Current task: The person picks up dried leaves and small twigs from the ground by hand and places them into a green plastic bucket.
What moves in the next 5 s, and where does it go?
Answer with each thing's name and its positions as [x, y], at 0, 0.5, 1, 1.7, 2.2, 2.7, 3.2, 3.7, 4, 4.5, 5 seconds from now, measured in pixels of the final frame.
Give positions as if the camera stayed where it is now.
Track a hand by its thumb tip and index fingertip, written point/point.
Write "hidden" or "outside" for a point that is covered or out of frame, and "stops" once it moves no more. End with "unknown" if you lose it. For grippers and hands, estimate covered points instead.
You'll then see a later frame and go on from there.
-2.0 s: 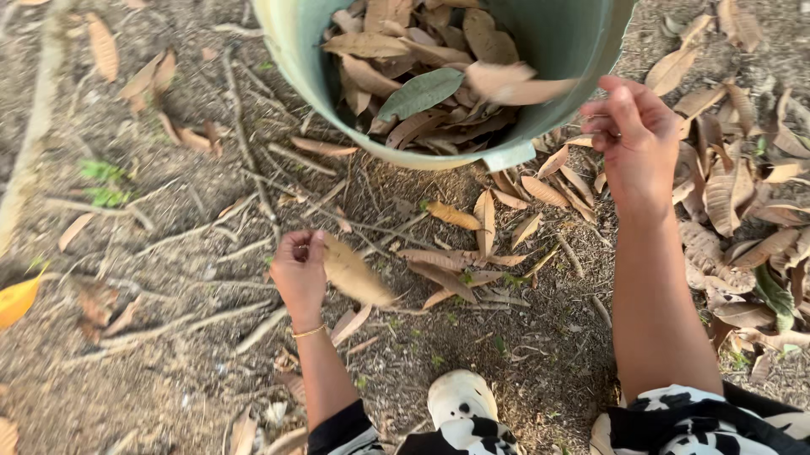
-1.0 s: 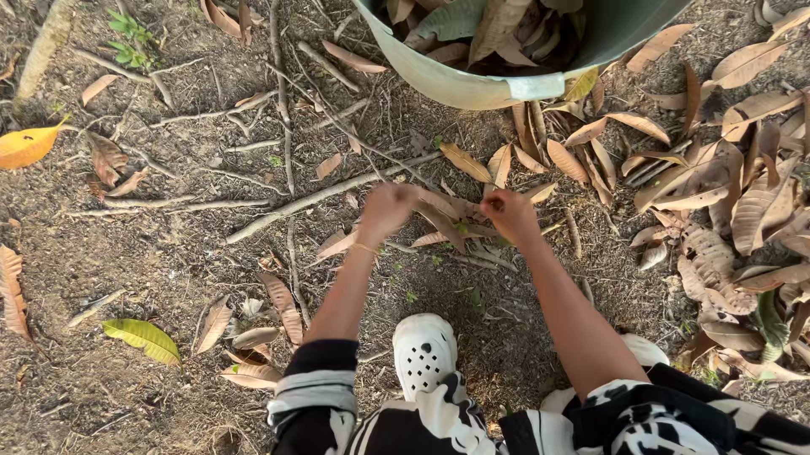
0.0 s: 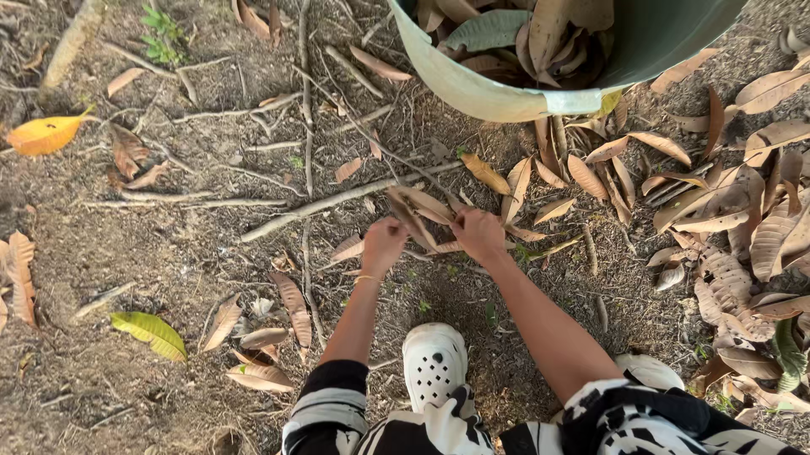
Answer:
dark brown narrow leaf: [411, 221] [409, 153] [514, 33] [498, 59] [498, 59] [498, 59] [498, 59] hidden hidden hidden hidden
light brown oval leaf: [428, 205] [561, 20] hidden hidden hidden hidden hidden hidden hidden hidden hidden
orange-tan leaf: [485, 173] [485, 173] [485, 173] [482, 175] [505, 117] hidden hidden hidden hidden hidden hidden
slender tan leaf: [449, 246] [449, 246] [449, 246] [473, 248] [458, 235] [431, 223] [474, 17] [503, 37] stops
pale pointed leaf: [516, 190] [516, 190] [516, 190] [516, 190] [516, 190] [516, 190] [516, 190] [512, 184] [514, 182] [516, 177] [575, 40]
twisted pinkish leaf: [496, 222] [496, 222] [496, 222] [496, 222] [496, 222] [496, 222] [496, 222] [477, 216] [490, 223] [483, 220] [473, 222]
left hand: [405, 227]/[405, 230] [401, 166]/[405, 172] [482, 16]/[484, 23] [450, 257]/[445, 246] [424, 241]/[424, 242] [392, 237]/[392, 235] [465, 36]/[466, 23] [456, 200]/[461, 198] [449, 206]/[453, 207] [448, 208]/[442, 209] [428, 224]/[429, 227]
right hand: [456, 226]/[459, 227] [587, 80]/[596, 85] [549, 186]/[544, 186] [511, 204]/[521, 207] [547, 163]/[549, 169] [590, 113]/[586, 122] [504, 212]/[524, 232] [497, 219]/[517, 230] [528, 219]/[528, 222] [519, 210]/[519, 217] [600, 101]/[574, 130]

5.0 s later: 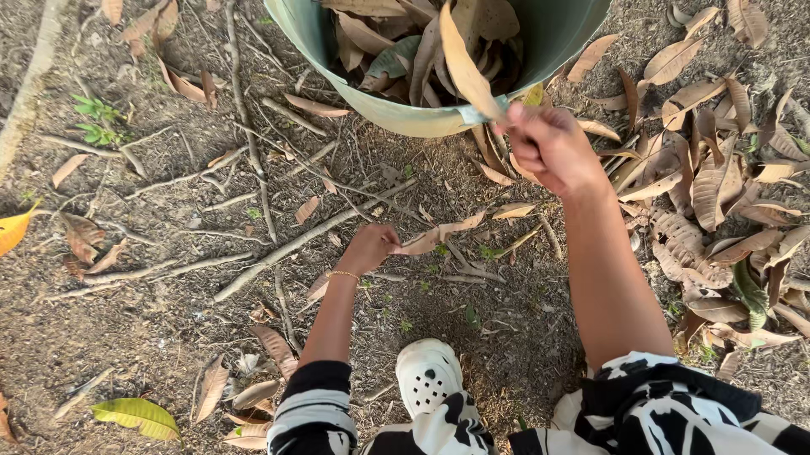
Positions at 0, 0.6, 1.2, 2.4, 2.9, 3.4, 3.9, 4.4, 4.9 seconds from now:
twisted pinkish leaf: [437, 235] [471, 57] hidden hidden hidden hidden hidden hidden hidden
small brown leaf: [495, 174] [495, 174] [495, 174] [503, 191] [562, 149] [532, 8] hidden hidden hidden
peach oval leaf: [531, 170] [531, 170] [531, 170] [531, 170] [531, 170] [531, 170] [531, 170] [532, 180] [599, 13]
left hand: [397, 246]/[398, 248] [410, 115]/[410, 114] [486, 70]/[482, 66] [483, 199]/[487, 202] [552, 178]/[557, 177] [558, 56]/[534, 15] [507, 192]/[510, 186] [495, 219]/[488, 209] [503, 220]/[499, 216]
right hand: [513, 107]/[501, 135] [594, 112]/[590, 137] [549, 167]/[546, 165] [673, 72]/[655, 88] [697, 20]/[645, 23] [593, 141]/[577, 143] [528, 168]/[515, 152] [520, 168]/[521, 165] [625, 33]/[605, 46]

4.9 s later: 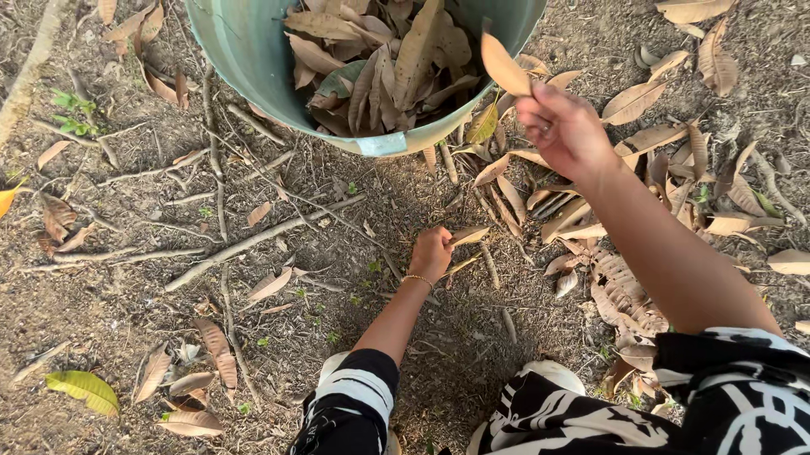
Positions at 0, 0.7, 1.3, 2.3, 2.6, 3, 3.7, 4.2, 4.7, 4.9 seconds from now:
small yellowish-tan leaf: [468, 236] [489, 94] hidden hidden hidden hidden hidden hidden hidden hidden
long light brown leaf: [511, 198] [511, 198] [511, 198] [529, 109] hidden hidden hidden hidden hidden hidden
thin yellowish rolled leaf: [462, 264] [462, 264] [462, 264] [463, 263] [466, 261] [501, 176] hidden hidden hidden hidden
narrow brown leaf: [504, 212] [504, 212] [504, 212] [504, 212] [504, 212] [504, 212] [504, 212] [514, 183] [471, 43] hidden
left hand: [452, 245]/[449, 241] [476, 149]/[481, 142] [468, 147]/[467, 138] [446, 268]/[442, 265] [452, 269]/[445, 268] [493, 209]/[494, 206] [431, 107]/[450, 93] [449, 186]/[439, 171] [447, 175]/[440, 164] [441, 172]/[440, 161]
right hand: [539, 83]/[524, 93] [553, 119]/[536, 127] [515, 202]/[513, 201] [555, 123]/[558, 146] [529, 68]/[499, 62] [541, 112]/[529, 116] [513, 247]/[504, 227] [556, 184]/[540, 190] [557, 80]/[498, 73] [574, 66]/[522, 54]

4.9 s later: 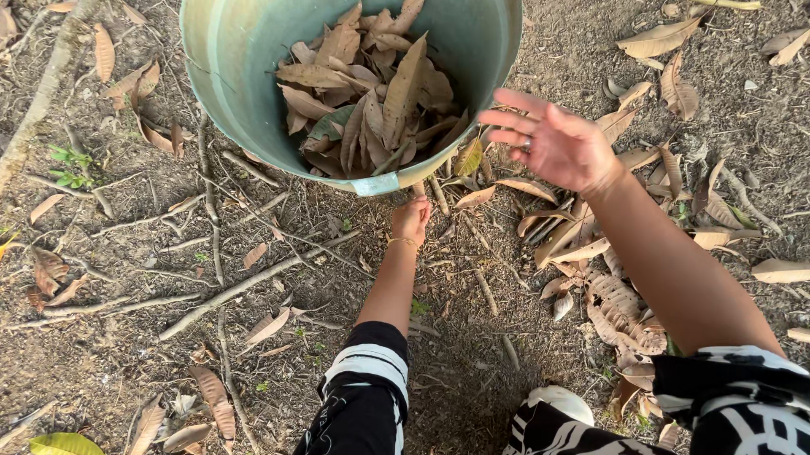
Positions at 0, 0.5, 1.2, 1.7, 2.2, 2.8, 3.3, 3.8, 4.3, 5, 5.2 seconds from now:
narrow rolled tan leaf: [419, 190] [440, 206] [433, 99] [421, 132] [421, 132] hidden hidden hidden hidden hidden hidden
arched tan leaf: [528, 188] [518, 188] [533, 171] [537, 187] [466, 117] hidden hidden hidden hidden hidden hidden
small peach folded leaf: [476, 197] [476, 197] [476, 197] [476, 197] [479, 197] [498, 200] [414, 90] hidden hidden hidden hidden
ochre pointed leaf: hidden hidden hidden hidden hidden hidden hidden [544, 200] [498, 61] hidden hidden
olive-tan curled leaf: hidden hidden hidden hidden hidden hidden hidden hidden hidden [490, 192] [501, 157]
left hand: [431, 205]/[429, 194] [448, 236]/[449, 235] [457, 178]/[458, 156] [448, 196]/[450, 190] [470, 226]/[468, 209] [471, 230]/[477, 218] [432, 163]/[422, 128] [491, 189]/[489, 181] [489, 212]/[473, 183] [488, 232]/[493, 197] [489, 217]/[499, 164]
right hand: [548, 110]/[500, 99] [526, 218]/[524, 209] [548, 210]/[543, 202] [559, 163]/[566, 188] [523, 105]/[488, 99] [555, 219]/[552, 220] [563, 234]/[562, 216] [562, 221]/[555, 208] [534, 93]/[511, 82] [531, 157]/[521, 157] [510, 177]/[503, 167]

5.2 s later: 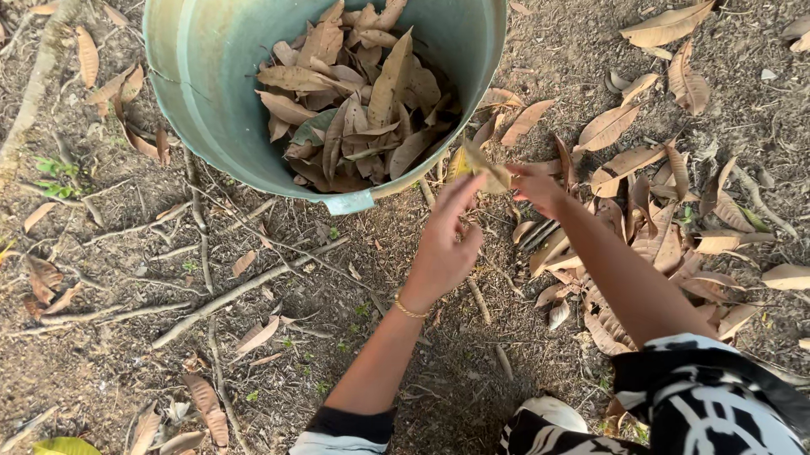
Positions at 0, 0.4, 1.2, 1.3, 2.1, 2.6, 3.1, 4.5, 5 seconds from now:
olive-tan curled leaf: [485, 167] [384, 120] hidden hidden hidden hidden hidden hidden hidden
narrow beige leaf: hidden hidden [508, 116] [490, 87] hidden hidden hidden hidden hidden
small yellow-green leaf: [458, 164] [458, 164] [458, 164] [458, 164] [473, 211] [423, 98] [413, 99] stops
dull brown leaf: hidden hidden [485, 135] [485, 135] [485, 135] [499, 162] [498, 146] hidden hidden
reddish-brown narrow leaf: [563, 161] [563, 161] [563, 161] [563, 161] [563, 161] [563, 161] hidden [565, 156] [555, 138]
left hand: [473, 230]/[482, 174] [417, 180]/[373, 115] [469, 220]/[462, 188] [467, 219]/[455, 188] [449, 267]/[458, 228] [436, 192]/[411, 144] [468, 240]/[472, 200] [452, 154]/[436, 111] [473, 182]/[473, 157]
right hand: [504, 178]/[497, 166] [482, 192]/[477, 179] [557, 141]/[535, 150] [548, 121]/[520, 123] [480, 159]/[480, 142] [513, 166]/[501, 166] [549, 118]/[522, 130] [554, 197]/[560, 181] [563, 182]/[561, 172]

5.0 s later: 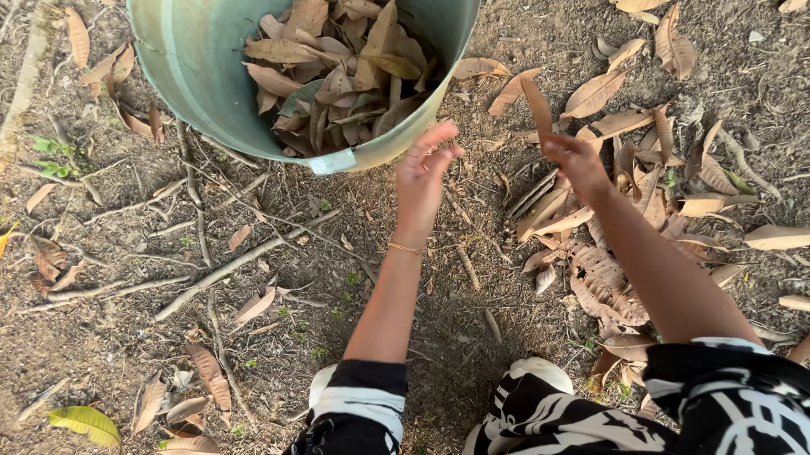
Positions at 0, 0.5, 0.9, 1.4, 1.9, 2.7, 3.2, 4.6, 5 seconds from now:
reddish-brown narrow leaf: [537, 107] [440, 25] [399, 77] [399, 77] [399, 77] hidden hidden hidden hidden
small curled brown leaf: [524, 136] [524, 136] [524, 136] [524, 136] [527, 145] [412, 68] hidden hidden hidden
long salmon leaf: [510, 92] [510, 92] [510, 92] [510, 92] [510, 92] [510, 92] [510, 92] outside hidden
broad tan dry leaf: [481, 67] [481, 67] [481, 67] [481, 67] [481, 67] [481, 67] [481, 67] [485, 170] [357, 66]
left hand: [449, 145]/[449, 120] [494, 216]/[492, 197] [510, 222]/[511, 199] [501, 211]/[506, 189] [426, 149]/[394, 95] [441, 170]/[409, 122] [465, 173]/[456, 133] [460, 228]/[475, 195] [342, 158]/[344, 107]
right hand: [545, 149]/[543, 140] [496, 53]/[470, 50] [525, 78]/[510, 79] [535, 157]/[529, 146] [522, 156]/[518, 143] [464, 39]/[441, 29] [487, 144]/[489, 115] [566, 21]/[511, 4] [508, 66]/[488, 90]

